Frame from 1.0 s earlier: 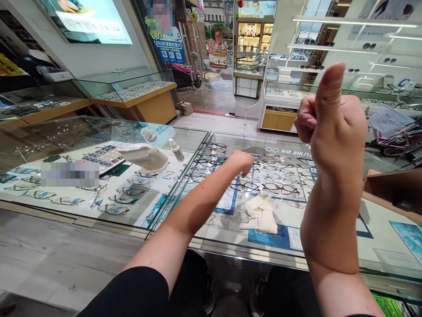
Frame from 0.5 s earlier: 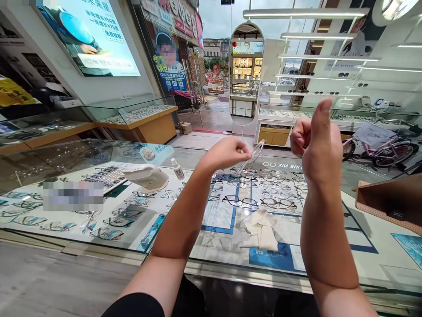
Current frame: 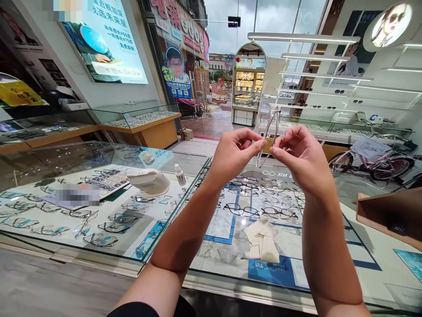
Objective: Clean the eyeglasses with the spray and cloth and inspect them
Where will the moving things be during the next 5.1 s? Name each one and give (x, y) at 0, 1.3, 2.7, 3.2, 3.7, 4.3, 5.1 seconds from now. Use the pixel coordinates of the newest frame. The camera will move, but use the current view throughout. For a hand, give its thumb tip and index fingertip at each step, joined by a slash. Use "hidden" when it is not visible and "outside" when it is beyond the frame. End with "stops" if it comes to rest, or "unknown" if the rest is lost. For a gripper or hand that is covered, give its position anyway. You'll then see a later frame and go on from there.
clear-framed eyeglasses: (268, 137) (262, 129) (276, 154) (287, 168) (266, 173) (253, 182) (258, 179)
small spray bottle: (180, 175) (180, 175) (175, 176) (175, 165) (230, 187) (236, 189) (242, 191)
left hand: (274, 141)/(264, 147) (258, 138)/(255, 143) (190, 171)/(167, 165) (188, 164)/(185, 161) (233, 173)/(238, 183) (237, 174)/(243, 189) (247, 179)/(247, 194)
right hand: (269, 148)/(287, 143) (269, 147)/(264, 146) (273, 159)/(265, 157) (281, 178)/(273, 173) (263, 187)/(256, 186) (253, 192)/(247, 196) (259, 186)/(251, 190)

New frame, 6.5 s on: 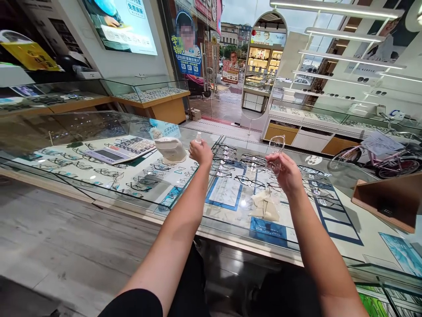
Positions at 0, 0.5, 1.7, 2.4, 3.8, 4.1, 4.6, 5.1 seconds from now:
clear-framed eyeglasses: (275, 153) (274, 152) (289, 148) (278, 151) (274, 154) (270, 154) (265, 157) (265, 156)
small spray bottle: (199, 141) (193, 146) (195, 151) stops
beige cleaning cloth: (266, 205) (266, 205) (269, 209) (261, 157) (254, 159) stops
left hand: (202, 142)/(199, 142) (197, 147)/(194, 145) (268, 216)/(269, 206) (261, 152)/(258, 153) (253, 145)/(251, 150) (254, 146)/(252, 150) (254, 145)/(252, 151) (257, 147)/(258, 148)
right hand: (278, 156)/(272, 159) (277, 157)/(271, 160) (293, 151)/(285, 154) (284, 156)/(278, 160) (278, 157)/(271, 161) (273, 159)/(266, 163) (266, 161)/(260, 165) (266, 160)/(260, 166)

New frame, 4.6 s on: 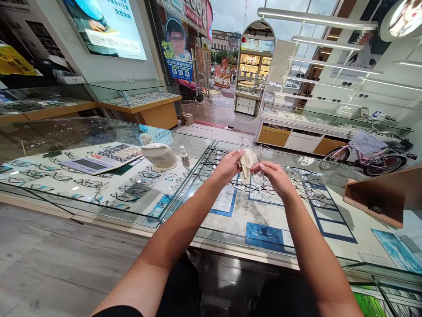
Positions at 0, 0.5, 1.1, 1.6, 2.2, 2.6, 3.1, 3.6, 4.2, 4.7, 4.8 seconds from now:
clear-framed eyeglasses: (258, 161) (258, 160) (254, 165) (255, 166) (253, 167) (254, 168) (252, 169) (255, 166) stops
left hand: (246, 149)/(245, 155) (249, 151)/(250, 152) (255, 156)/(254, 162) (255, 156)/(254, 160) (256, 155)/(253, 163) (253, 156)/(253, 163) (251, 151)/(251, 163) (258, 161)/(254, 158) (257, 162)/(255, 161) (254, 158)/(253, 164) (255, 162)/(255, 163)
right hand: (259, 165)/(253, 169) (258, 164)/(253, 170) (254, 168)/(249, 174) (255, 168)/(251, 174) (251, 170)/(248, 175) (255, 167)/(251, 171) (251, 170)/(247, 173) (255, 167)/(252, 170) stops

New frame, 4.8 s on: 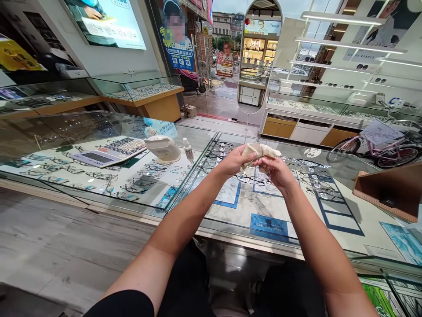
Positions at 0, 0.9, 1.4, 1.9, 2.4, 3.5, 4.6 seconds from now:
clear-framed eyeglasses: (258, 158) (256, 159) (259, 158) (260, 156) (260, 157) (257, 159) (267, 146)
beige cleaning cloth: (257, 153) (255, 155) (258, 153) (257, 152) (256, 153) (257, 156) (261, 167)
left hand: (260, 154)/(259, 154) (259, 147)/(257, 153) (260, 150)/(258, 151) (261, 153)/(258, 150) (259, 149)/(258, 153) (254, 141)/(256, 155) (267, 156)/(266, 164)
right hand: (260, 159)/(257, 162) (255, 161)/(252, 164) (257, 160)/(254, 162) (259, 160)/(255, 162) (259, 159)/(255, 162) (258, 160)/(254, 165) (268, 151)/(261, 152)

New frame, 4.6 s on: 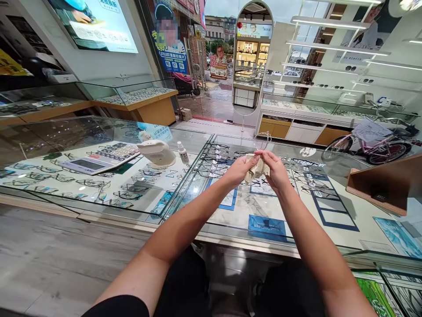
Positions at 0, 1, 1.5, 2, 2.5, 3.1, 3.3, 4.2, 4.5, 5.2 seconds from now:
left hand: (261, 157)/(261, 165) (263, 159)/(262, 163) (265, 170)/(264, 165) (262, 165)/(264, 167) (263, 160)/(260, 169) (264, 164)/(261, 166) (262, 157)/(259, 166) (260, 155)/(261, 161) (263, 164)/(261, 160) (262, 163)/(262, 160)
right hand: (262, 152)/(256, 154) (261, 153)/(255, 155) (265, 151)/(262, 155) (267, 151)/(265, 154) (262, 153)/(261, 157) (263, 153)/(263, 156) (261, 155)/(261, 158) (261, 154)/(260, 156) stops

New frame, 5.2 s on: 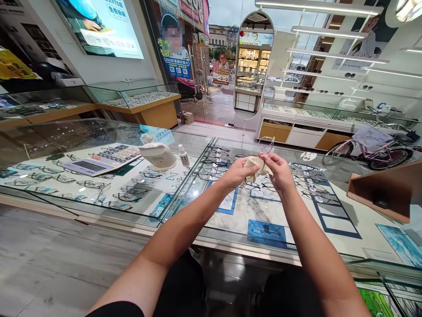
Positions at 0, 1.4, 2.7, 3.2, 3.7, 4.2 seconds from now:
clear-framed eyeglasses: (264, 151) (271, 151) (282, 153) (271, 168) (271, 170) (263, 156)
beige cleaning cloth: (256, 167) (259, 173) (267, 219) stops
left hand: (263, 167)/(262, 164) (260, 159)/(261, 169) (275, 222)/(275, 213) (262, 167)/(253, 145) (265, 170)/(258, 152) (257, 157)/(249, 140)
right hand: (263, 157)/(262, 158) (272, 153)/(270, 155) (288, 150)/(286, 153) (274, 161)/(276, 165) (272, 165)/(272, 169) (290, 144)/(274, 150)

